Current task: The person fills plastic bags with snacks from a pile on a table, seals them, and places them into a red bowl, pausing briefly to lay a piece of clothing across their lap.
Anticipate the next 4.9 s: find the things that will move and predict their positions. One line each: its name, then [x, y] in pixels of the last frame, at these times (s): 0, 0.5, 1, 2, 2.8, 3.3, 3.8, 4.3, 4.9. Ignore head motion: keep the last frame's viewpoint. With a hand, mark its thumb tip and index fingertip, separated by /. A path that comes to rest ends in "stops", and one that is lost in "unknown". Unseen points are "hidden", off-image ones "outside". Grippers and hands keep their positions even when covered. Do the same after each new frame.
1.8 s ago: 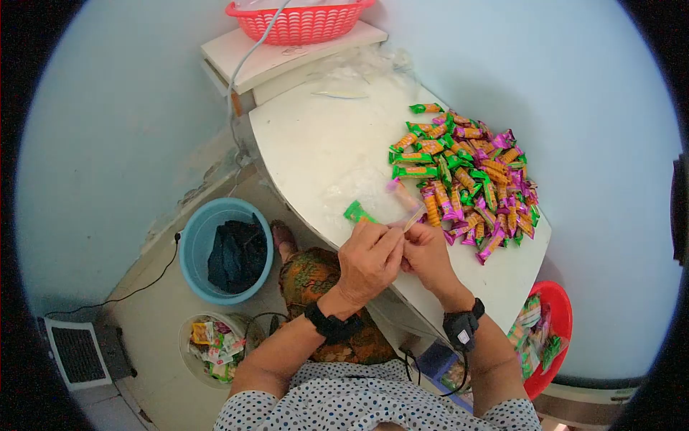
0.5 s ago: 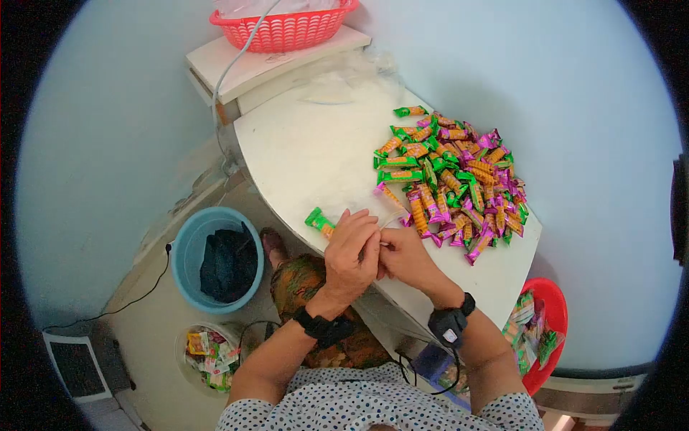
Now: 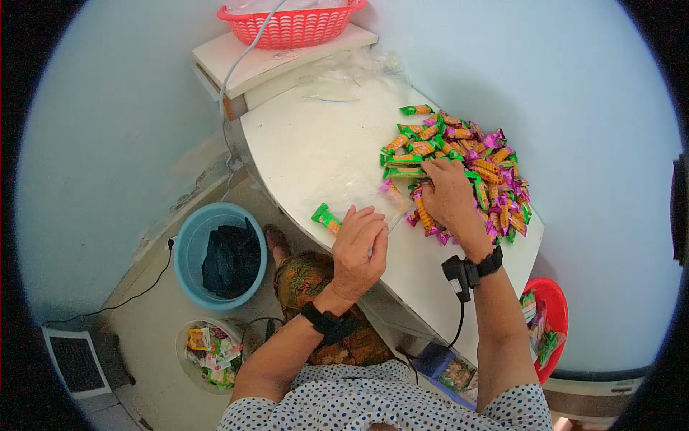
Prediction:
clear zip bag: [355, 205] [356, 206] [356, 207] [367, 206] [366, 208] [368, 208] stops
green-wrapped snack: [406, 172] [436, 182] [406, 236] [353, 209] stops
green-wrapped snack: [481, 194] [481, 194] [481, 194] [481, 194] [484, 203] [409, 234] [380, 208] stops
left hand: [381, 230]/[383, 223] [381, 228]/[383, 221] [383, 228]/[383, 221] [390, 234]/[392, 227] [386, 235]/[391, 226] [391, 233]/[393, 225] [396, 237]/[399, 229] [397, 237]/[398, 230] [391, 238]/[395, 230]
right hand: [430, 182]/[425, 166] [453, 202]/[453, 202] [432, 246]/[425, 256] [422, 221]/[424, 226] [494, 221]/[492, 213] [423, 246]/[414, 246] [403, 223]/[401, 225] [413, 221]/[412, 217] [467, 178]/[470, 172]

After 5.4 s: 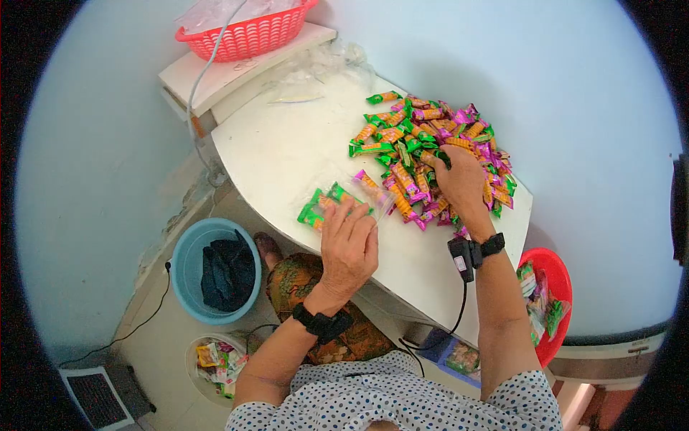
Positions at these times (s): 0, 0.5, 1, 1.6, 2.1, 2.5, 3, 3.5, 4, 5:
clear zip bag: [344, 198] [345, 198] [345, 197] [345, 199] [345, 199] [344, 199] [342, 199] [338, 201] [336, 207] [339, 214]
green-wrapped snack: [442, 159] [415, 219] [393, 215] [363, 191] [362, 192] [360, 193] [357, 192] [353, 192] [356, 197] [357, 200]
left hand: [371, 229]/[371, 221] [370, 226]/[370, 220] [373, 226]/[371, 218] [375, 229]/[375, 223] [367, 229]/[370, 213] [371, 226]/[375, 205] [369, 219]/[368, 202] [366, 224]/[365, 214] [339, 243]/[343, 232] [349, 253]/[348, 251]
right hand: [434, 156]/[444, 149] [444, 217]/[437, 218] [411, 221]/[407, 223] [384, 206]/[388, 187] [385, 209]/[386, 197] [384, 210]/[392, 210] [386, 214]/[390, 216] [386, 218]/[392, 216] [380, 226]/[388, 221] [434, 167]/[442, 167]

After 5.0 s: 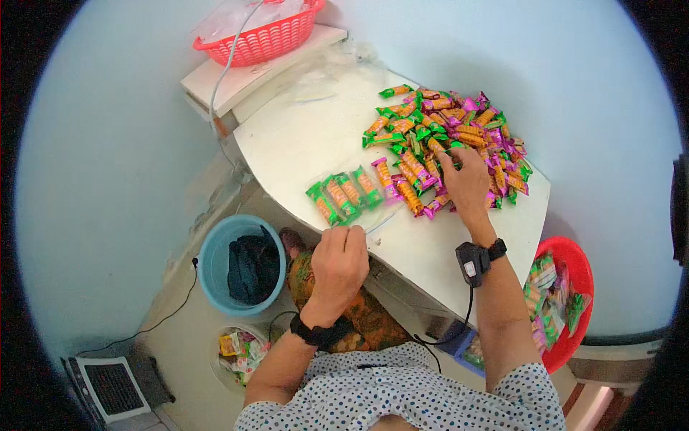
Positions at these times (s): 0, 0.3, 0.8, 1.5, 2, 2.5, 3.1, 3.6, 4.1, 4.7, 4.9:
green-wrapped snack: [437, 149] [449, 149] [398, 230] [346, 211] hidden hidden hidden hidden hidden hidden hidden
green-wrapped snack: [415, 144] [415, 144] [415, 144] [415, 144] [415, 144] [415, 144] [416, 142] [437, 202] [387, 213] hidden hidden
left hand: [360, 237]/[359, 234] [361, 235]/[361, 232] [363, 230]/[361, 233] [370, 228]/[368, 223] [370, 226]/[370, 217] [371, 227]/[370, 220] [371, 229]/[371, 218] [371, 225]/[371, 216] [375, 224]/[373, 214] stops
right hand: [444, 154]/[452, 154] [459, 151]/[464, 152] [422, 235]/[418, 239] [380, 218]/[377, 224] [365, 218]/[363, 225] [399, 204]/[397, 210] [413, 151]/[428, 155] [457, 203]/[454, 214] [405, 215]/[400, 221] [375, 204]/[380, 221] [379, 205]/[383, 220]

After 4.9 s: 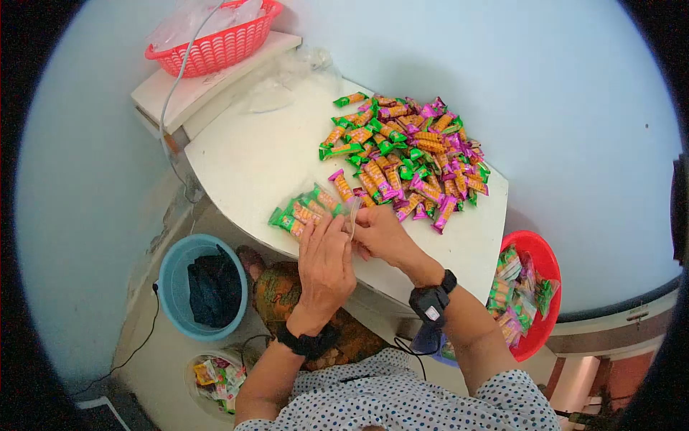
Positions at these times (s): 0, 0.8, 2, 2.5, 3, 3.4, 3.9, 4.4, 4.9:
green-wrapped snack: hidden [412, 159] [357, 224] [326, 207] [322, 205] hidden hidden hidden hidden
green-wrapped snack: [368, 184] [368, 184] [368, 184] [368, 184] [368, 184] [368, 184] [367, 189] [398, 210] [371, 230]
left hand: [346, 242]/[345, 236] [344, 240]/[346, 225] [345, 237]/[347, 224] [350, 238]/[353, 224] [348, 239]/[350, 224] [352, 240]/[352, 215] [348, 234]/[348, 218] [347, 234]/[348, 218] [355, 233]/[353, 215]
right hand: [344, 222]/[349, 236] [413, 168]/[413, 162] [377, 233]/[374, 242] [351, 220]/[355, 234] [385, 205]/[383, 195] [382, 210]/[387, 192] [386, 206]/[388, 191] [415, 233]/[419, 218] [384, 245]/[384, 233]

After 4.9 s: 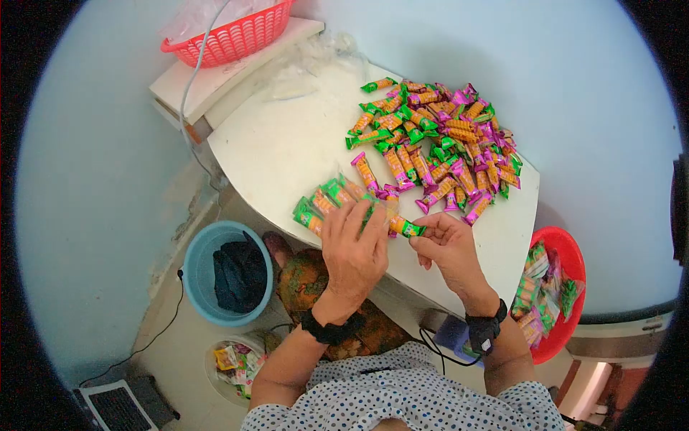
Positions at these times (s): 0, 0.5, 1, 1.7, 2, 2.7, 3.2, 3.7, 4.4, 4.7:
clear zip bag: [340, 205] [338, 204] [339, 203] [349, 210] [353, 213] [356, 215] [343, 329] [340, 329] [352, 322] [354, 322]
green-wrapped snack: [398, 224] [386, 208] hidden hidden hidden hidden hidden hidden hidden hidden
left hand: [382, 226]/[380, 208] [385, 225]/[384, 206] [386, 227]/[384, 205] [349, 261]/[349, 239] [357, 265]/[360, 246] [346, 261]/[354, 248] [275, 310]/[275, 305] [296, 332]/[293, 320] [336, 318]/[333, 314] [335, 316]/[333, 313]
right hand: [412, 240]/[413, 227] [394, 216]/[395, 204] [385, 203]/[387, 197] [396, 204]/[396, 198] [398, 203]/[400, 201] [403, 215]/[398, 201] [385, 267]/[389, 261] [368, 304]/[371, 301] stops

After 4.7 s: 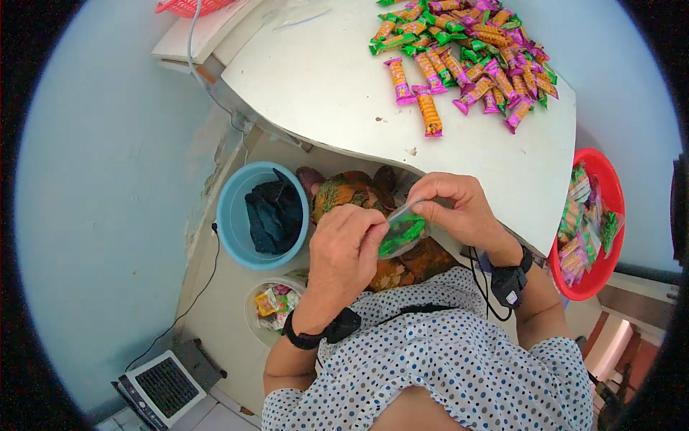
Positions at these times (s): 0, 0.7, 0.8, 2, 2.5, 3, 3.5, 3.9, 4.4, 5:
clear zip bag: [402, 232] [403, 230] [407, 237] [386, 227] [382, 237] [377, 247] [378, 253] [380, 245] [386, 245] [449, 246]
left hand: [380, 226]/[378, 222] [382, 224]/[378, 218] [386, 227]/[383, 222] [351, 230]/[350, 215] [340, 226]/[351, 227] [354, 233]/[360, 234] [362, 233]/[365, 237] [356, 226]/[364, 231] [352, 226]/[362, 229] [378, 221]/[387, 214]
right hand: [415, 208]/[413, 205] [412, 211]/[411, 206] [409, 222]/[404, 211] [412, 199]/[405, 205] [415, 212]/[409, 216] [397, 239]/[399, 233] [392, 259]/[384, 237] [405, 236]/[407, 230] [419, 239]/[421, 228] [482, 234]/[481, 233]

